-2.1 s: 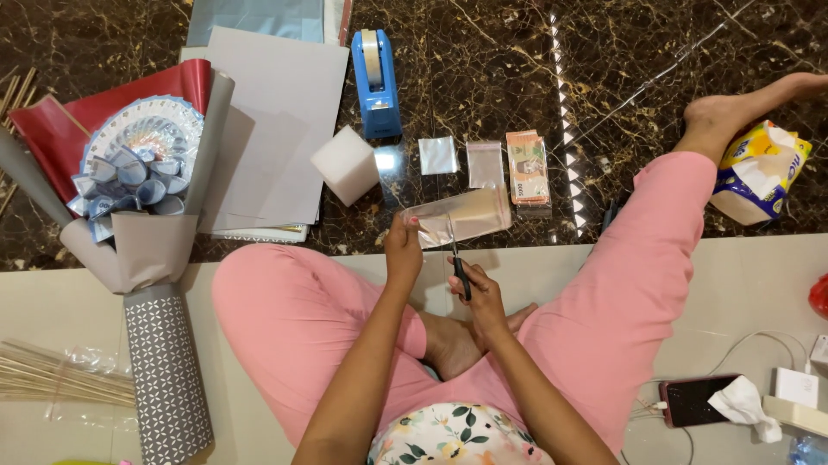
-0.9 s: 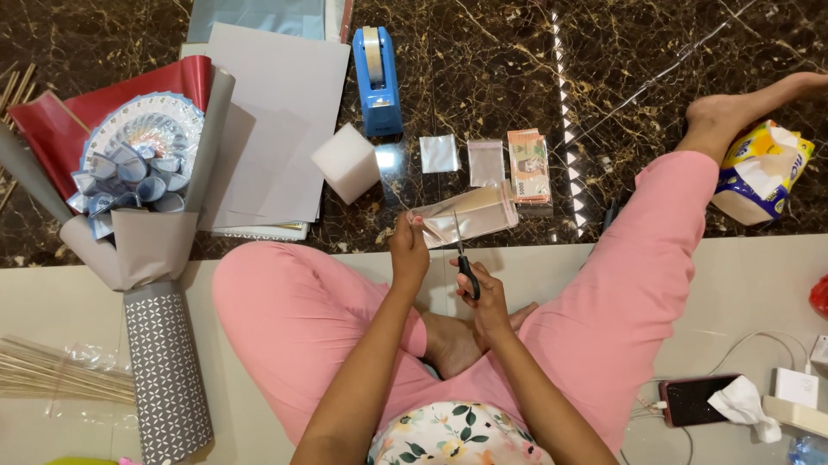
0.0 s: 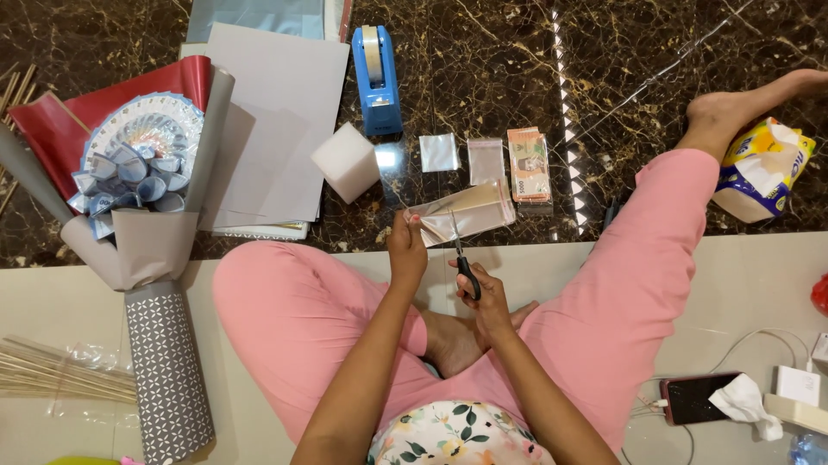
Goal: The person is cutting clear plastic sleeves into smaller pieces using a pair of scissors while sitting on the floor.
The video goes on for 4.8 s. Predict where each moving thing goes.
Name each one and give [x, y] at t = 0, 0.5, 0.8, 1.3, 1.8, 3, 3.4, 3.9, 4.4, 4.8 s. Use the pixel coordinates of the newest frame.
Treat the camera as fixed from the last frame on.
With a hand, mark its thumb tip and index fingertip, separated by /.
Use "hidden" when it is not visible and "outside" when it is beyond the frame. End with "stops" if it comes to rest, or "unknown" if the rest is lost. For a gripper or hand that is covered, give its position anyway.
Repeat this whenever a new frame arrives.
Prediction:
black-handled scissors: [462, 261] [460, 261] [472, 264] [497, 302] [508, 338] [519, 361] [515, 365] stops
clear plastic sleeve: [459, 213] [458, 212] [461, 216] [445, 270] [437, 317] [445, 333] [446, 339] [447, 342] stops
left hand: [411, 217]/[420, 219] [411, 217]/[418, 220] [413, 226]/[419, 217] [408, 255]/[419, 257] [435, 314]/[452, 271] [440, 343]/[459, 306] [445, 353]/[462, 317] stops
right hand: [456, 275]/[448, 263] [451, 278]/[451, 261] [463, 282]/[462, 265] [498, 323]/[484, 301] [509, 368]/[489, 336] [529, 396]/[496, 356] [528, 400]/[490, 357] [530, 402]/[490, 363] [530, 401]/[491, 369] [533, 403]/[492, 361]

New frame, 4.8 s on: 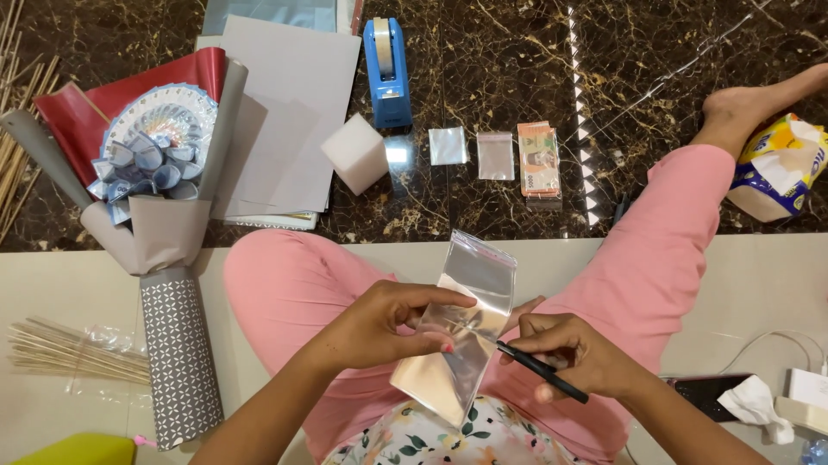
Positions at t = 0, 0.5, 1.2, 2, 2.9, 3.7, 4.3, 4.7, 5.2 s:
black-handled scissors: [521, 358] [519, 357] [518, 357] [516, 360] [510, 364] [502, 367] [499, 369] stops
clear plastic sleeve: [459, 331] [460, 331] [463, 335] [464, 341] [469, 346] [471, 359] [475, 367] stops
left hand: [454, 347]/[472, 307] [455, 350]/[474, 309] [456, 356]/[477, 310] [456, 362]/[476, 318] [459, 370]/[480, 324] [460, 381]/[481, 335] [465, 385]/[487, 340] [470, 384]/[490, 343] [473, 386]/[493, 345]
right hand: [539, 393]/[499, 352] [535, 392]/[493, 350] [535, 395]/[496, 350] [534, 401]/[496, 356] [530, 407]/[490, 373] [525, 412]/[510, 394] [519, 412]/[492, 385] [518, 409]/[476, 363] [521, 405]/[480, 361]

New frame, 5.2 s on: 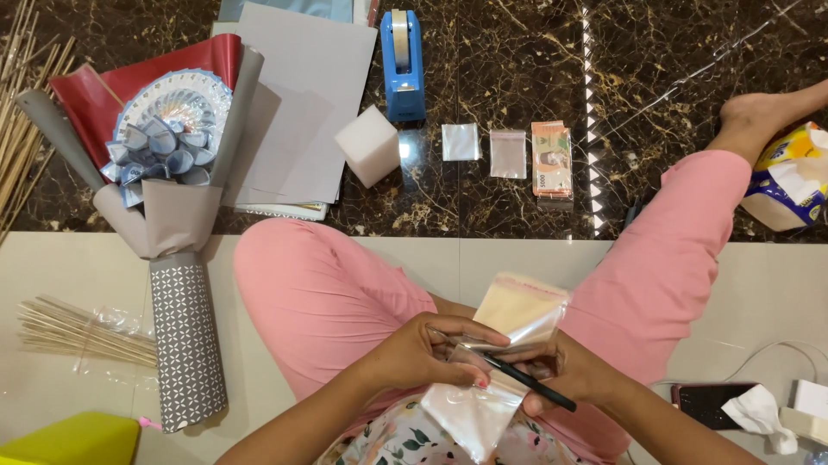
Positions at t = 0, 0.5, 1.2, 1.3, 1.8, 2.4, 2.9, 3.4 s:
black-handled scissors: [502, 366] [502, 364] [498, 359] [497, 356] [532, 251] [496, 254] stops
clear plastic sleeve: [492, 366] [492, 364] [472, 396] [474, 398] [441, 280] [467, 233] [468, 169] [472, 126]
clear plastic sleeve piece with pink adhesive strip: hidden hidden [519, 297] [518, 297] [443, 212] [472, 181] [510, 144] [507, 143]
left hand: [484, 384]/[505, 344] [486, 380]/[506, 341] [486, 379]/[506, 336] [488, 380]/[509, 335] [444, 277]/[445, 229] [472, 225]/[478, 191] [471, 162]/[447, 109] [467, 120]/[458, 77]
right hand: [531, 406]/[489, 360] [526, 401]/[488, 357] [516, 398]/[477, 359] [507, 394]/[480, 366] [526, 260]/[530, 237] [498, 188]/[496, 187] [521, 153]/[530, 141] [521, 149]/[524, 143]

